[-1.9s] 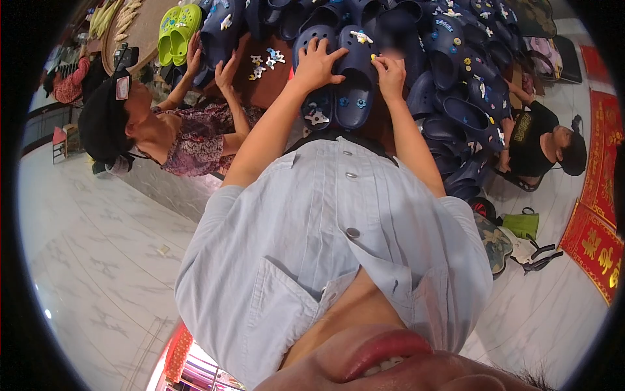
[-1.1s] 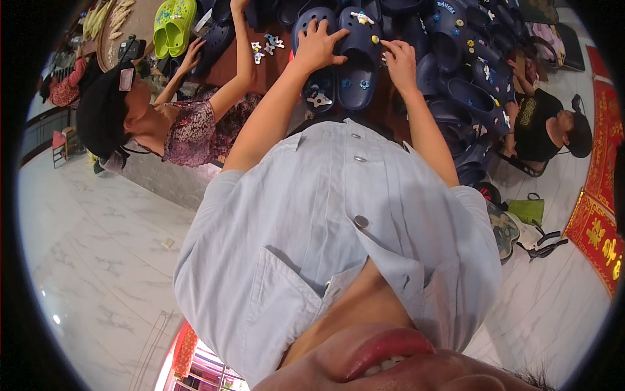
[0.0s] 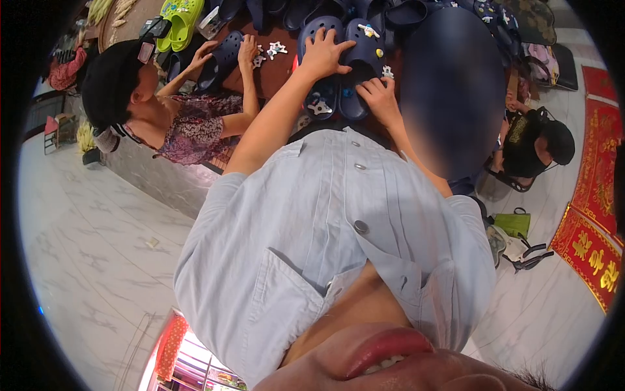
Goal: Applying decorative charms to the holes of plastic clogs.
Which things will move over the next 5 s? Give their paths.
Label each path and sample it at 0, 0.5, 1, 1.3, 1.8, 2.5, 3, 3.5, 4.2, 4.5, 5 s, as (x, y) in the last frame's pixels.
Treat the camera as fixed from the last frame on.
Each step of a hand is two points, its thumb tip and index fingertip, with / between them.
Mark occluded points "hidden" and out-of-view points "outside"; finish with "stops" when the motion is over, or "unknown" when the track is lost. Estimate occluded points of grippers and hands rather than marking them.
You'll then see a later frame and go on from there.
small blue star charm: (347, 93) (347, 93) (347, 93) (347, 93) (347, 93) (363, 68) (374, 50) (363, 48) (346, 29) hidden hidden
left hand: (347, 70)/(354, 43) (348, 71)/(355, 44) (347, 71)/(354, 45) (347, 70)/(354, 44) (347, 72)/(355, 45) (348, 74)/(355, 46) (362, 63)/(366, 39) (362, 57)/(363, 45) (347, 32)/(342, 26) (352, 35)/(348, 30) (348, 44)/(348, 38)
right hand: (364, 95)/(359, 88) (389, 69)/(393, 63) (379, 66)/(383, 63) (377, 65)/(380, 63) (386, 68)/(389, 68) (351, 99)/(348, 90) (376, 52)/(378, 49) (368, 46)/(369, 45) (357, 73)/(360, 57) stops

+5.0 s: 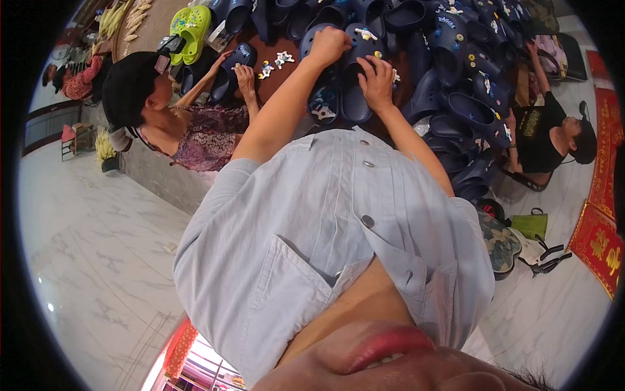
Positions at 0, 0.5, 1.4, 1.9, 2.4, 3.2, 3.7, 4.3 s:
small round blue charm: hidden hidden hidden hidden hidden (324, 93) (306, 62) (317, 29)
left hand: (349, 48)/(349, 43) (348, 49)/(348, 46) (340, 72)/(347, 60) (332, 112)/(331, 101) (332, 108)/(329, 101) (329, 95)/(327, 90) (308, 64)/(312, 60) (318, 28)/(317, 28)
right hand: (361, 76)/(359, 59) (362, 76)/(360, 60) (367, 78)/(363, 60) (368, 77)/(362, 59) (370, 78)/(363, 59) (366, 78)/(361, 67) (343, 87)/(333, 75) (341, 90)/(334, 81)

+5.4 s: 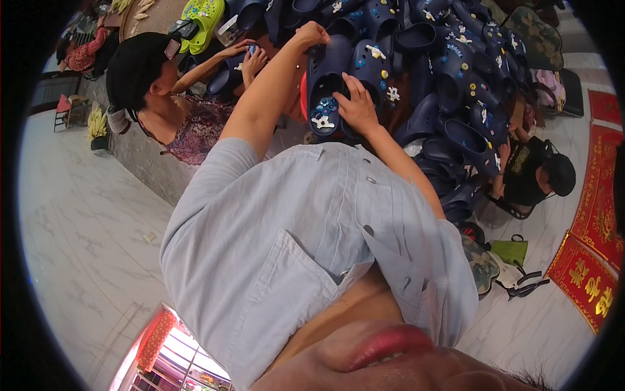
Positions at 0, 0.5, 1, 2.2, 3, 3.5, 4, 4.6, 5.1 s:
small light blue charm: hidden hidden hidden (323, 83) (322, 54) stops
left hand: (329, 44)/(326, 42) (331, 45)/(321, 39) (300, 52)/(294, 51) (324, 86)/(321, 84) (324, 53)/(319, 50) (326, 57)/(322, 54) (325, 89)/(328, 78) (331, 125)/(329, 120) (332, 124)/(330, 116)

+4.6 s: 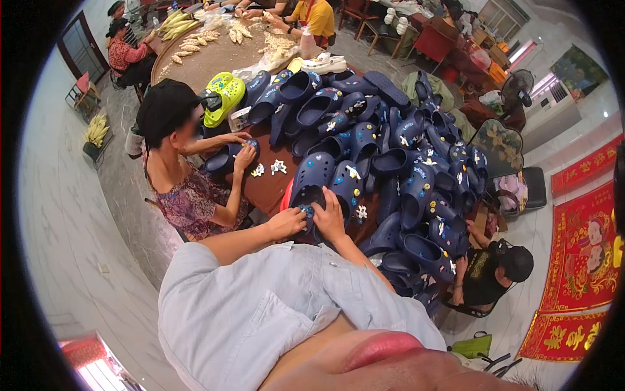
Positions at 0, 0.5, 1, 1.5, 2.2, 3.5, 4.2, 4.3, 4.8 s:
white cartoon figure charm: hidden hidden hidden hidden (304, 211) (317, 163) (327, 173) stops
left hand: (303, 230)/(303, 225) (304, 229)/(304, 222) (306, 223)/(306, 219) (307, 218)/(308, 212) (303, 206)/(305, 205) (314, 163)/(313, 160) (321, 172)/(327, 170) (320, 173)/(327, 171) (312, 170)/(327, 171)
right hand: (317, 214)/(315, 205) (317, 213)/(314, 205) (318, 213)/(315, 204) (319, 213)/(317, 205) (330, 212)/(330, 205) (319, 213)/(317, 201) stops

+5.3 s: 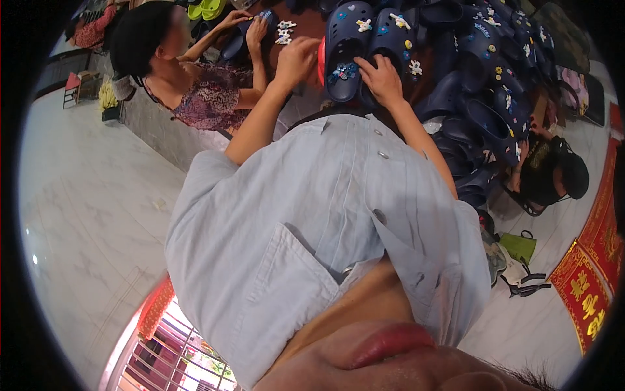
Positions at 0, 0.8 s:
left hand: (315, 51)/(320, 42) (339, 86)/(329, 79)

